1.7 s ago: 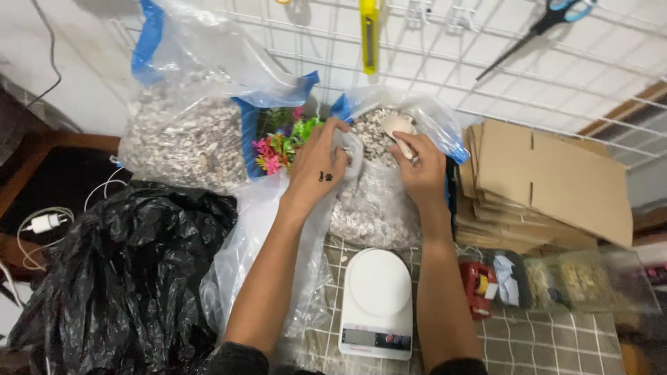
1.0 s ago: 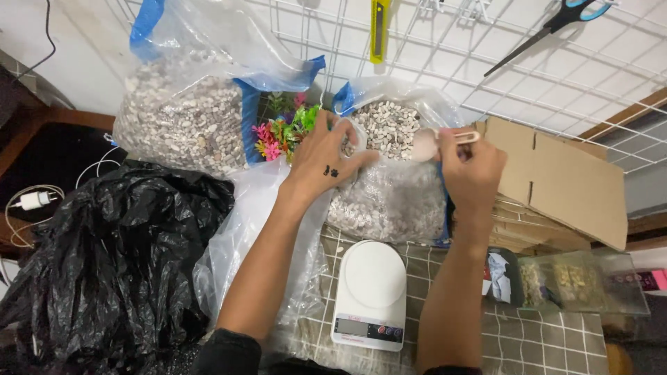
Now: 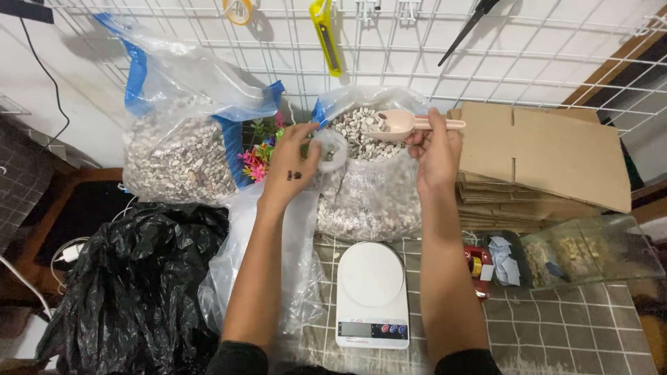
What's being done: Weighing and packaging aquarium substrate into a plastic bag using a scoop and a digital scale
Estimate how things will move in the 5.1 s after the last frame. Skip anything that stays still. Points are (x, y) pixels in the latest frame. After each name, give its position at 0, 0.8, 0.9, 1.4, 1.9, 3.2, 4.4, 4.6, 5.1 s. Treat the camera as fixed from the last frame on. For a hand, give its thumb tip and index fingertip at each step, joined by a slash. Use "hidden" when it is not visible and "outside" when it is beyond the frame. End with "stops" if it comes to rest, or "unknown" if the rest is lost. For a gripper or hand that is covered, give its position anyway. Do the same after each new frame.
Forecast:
pale pink plastic scoop: (411, 124) (349, 134) (370, 124) (386, 141) (402, 136) (400, 127) (402, 134) (390, 141) (386, 135)
left hand: (316, 139)/(320, 128) (310, 136)/(314, 137) (310, 139)/(311, 133) (315, 154)/(323, 154) (340, 171)/(331, 169) (323, 147)/(334, 124) (318, 142)/(329, 127) (319, 140)/(330, 130) (305, 136)/(324, 124)
right hand: (432, 110)/(416, 120) (350, 138)/(347, 137) (365, 128)/(365, 125) (388, 153)/(382, 145) (390, 135)/(391, 135) (427, 111)/(410, 116) (409, 119)/(405, 129) (401, 129)/(399, 137) (399, 125)/(396, 131)

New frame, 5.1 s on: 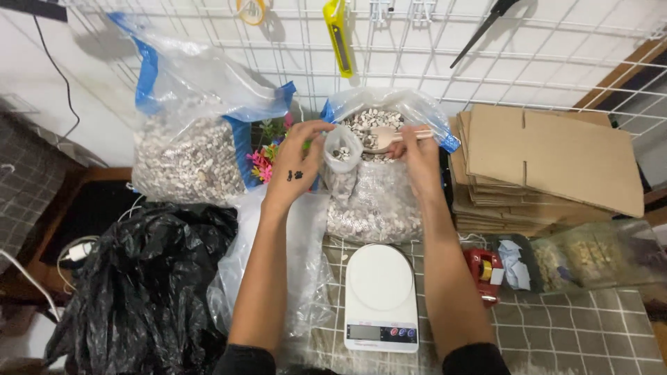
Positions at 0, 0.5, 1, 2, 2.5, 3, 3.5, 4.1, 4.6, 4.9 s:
pale pink plastic scoop: (395, 138) (416, 129) (370, 138) (439, 130) (380, 142) (362, 128) (386, 123) (394, 138) (391, 143) (413, 145)
left hand: (317, 137)/(335, 126) (316, 137)/(331, 137) (321, 136)/(333, 134) (345, 173)/(348, 170) (354, 184)/(345, 199) (348, 166)/(351, 170) (341, 163)/(346, 163) (343, 157)/(345, 154) (339, 152)/(343, 128) (330, 145)/(340, 125)
right hand: (408, 127)/(406, 134) (434, 117)/(429, 125) (385, 126)/(381, 135) (447, 116)/(441, 125) (381, 156)/(373, 149) (374, 150)/(360, 134) (403, 132)/(389, 127) (421, 148)/(400, 139) (414, 150)/(399, 144) (428, 140)/(419, 140)

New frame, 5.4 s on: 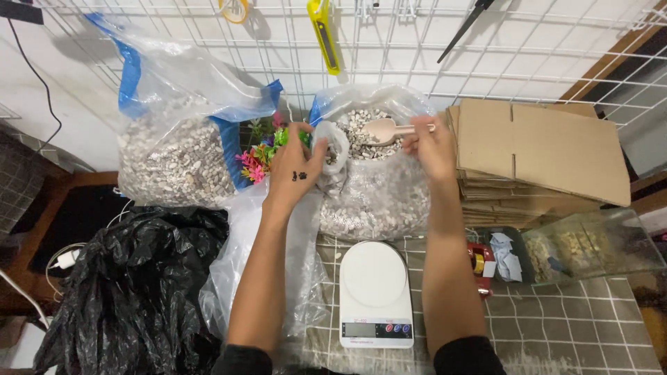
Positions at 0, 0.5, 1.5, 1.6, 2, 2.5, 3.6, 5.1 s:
pale pink plastic scoop: (394, 130) (406, 117) (397, 137) (401, 136) (392, 131) (401, 123) (396, 132) (402, 129)
left hand: (322, 142)/(310, 130) (316, 131)/(318, 134) (322, 134)/(318, 124) (318, 127)/(317, 121) (325, 136)/(316, 121) (320, 139)/(316, 124) (323, 146)/(319, 120) (320, 139)/(326, 133)
right hand: (417, 119)/(413, 123) (441, 107)/(426, 113) (413, 115)/(413, 128) (414, 117)/(416, 132) (418, 119)/(398, 127) (435, 111)/(410, 116) (417, 118)/(402, 131) (432, 120)/(410, 127)

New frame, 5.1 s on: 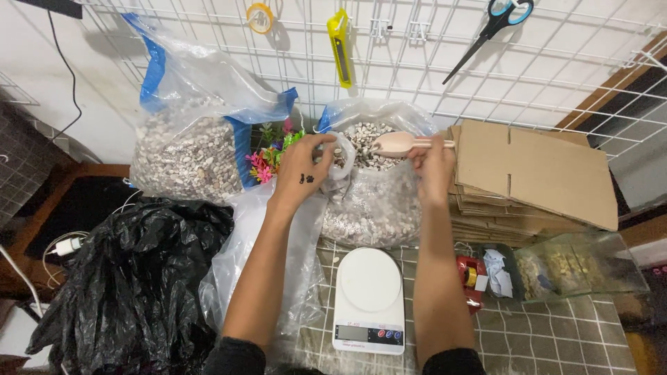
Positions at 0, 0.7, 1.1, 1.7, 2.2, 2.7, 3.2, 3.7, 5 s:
pale pink plastic scoop: (407, 144) (364, 140) (397, 148) (400, 156) stops
small clear plastic bag of gravel: (338, 165) (340, 168) (342, 164) (328, 175) (366, 183) (300, 231) (380, 251) (382, 280) (381, 269)
left hand: (330, 145)/(337, 140) (328, 144)/(338, 131) (357, 180)/(345, 169) (334, 158)/(333, 161) (326, 97)/(324, 111) (332, 144)/(332, 149) (335, 271)/(335, 247) (350, 276)/(361, 245) outside
right hand: (436, 137)/(415, 142) (378, 133)/(368, 135) (416, 145)/(421, 145) (324, 190)/(355, 138) (363, 185)/(373, 171) (302, 227)/(321, 199) (386, 248)/(397, 229) (378, 268)/(388, 255) (395, 253)/(429, 226)

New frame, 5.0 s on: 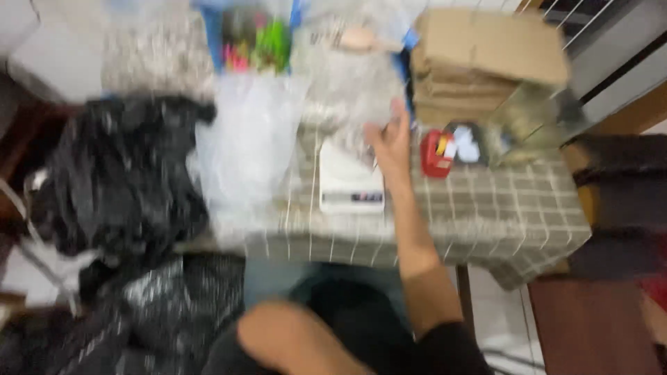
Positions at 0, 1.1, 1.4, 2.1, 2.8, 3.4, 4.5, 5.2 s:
pale pink plastic scoop: (367, 41) (367, 41) (367, 41) (367, 41) (367, 41) (367, 41) (367, 41) (416, 53)
small clear plastic bag of gravel: (354, 144) (356, 138) (361, 138) (374, 122) (379, 124) (352, 134) stops
left hand: (480, 278)/(492, 267) (361, 206)/(360, 201) (352, 188)/(353, 185) (328, 117)/(338, 117) (323, 115)/(331, 116) (313, 113)/(328, 110) (318, 98)/(325, 94) (324, 110)/(333, 105)
right hand: (366, 125)/(397, 97) (372, 126)/(381, 107) (377, 128)/(385, 110) (396, 112)/(403, 101) (405, 107)/(408, 97) (370, 121)/(377, 97) (381, 51)/(393, 27) (441, 61)/(453, 42)

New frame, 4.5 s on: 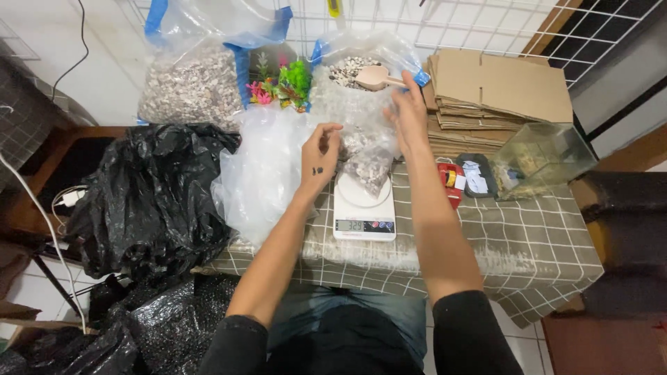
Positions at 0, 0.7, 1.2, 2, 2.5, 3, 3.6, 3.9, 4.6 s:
pale pink plastic scoop: (380, 78) (426, 97) (448, 144) (403, 138) (396, 153) (413, 147) (406, 155) (409, 159) (411, 154)
small clear plastic bag of gravel: (366, 162) (370, 163) (382, 164) (367, 171) (370, 173) (372, 170) (375, 173) (378, 175) (370, 176)
left hand: (336, 135)/(342, 130) (342, 145)/(350, 141) (387, 156)/(395, 133) (354, 140)/(368, 132) (376, 140)/(373, 128) (381, 188)/(364, 158) (365, 193)/(375, 153) (375, 167)/(394, 141) (366, 151)/(386, 137)
right hand: (393, 94)/(404, 73) (449, 104)/(460, 89) (471, 120)/(494, 108) (436, 128)/(443, 124) (423, 132)/(429, 130) (443, 131)/(449, 127) (421, 138)/(427, 141) (434, 145)/(436, 149) (439, 144)/(442, 149)

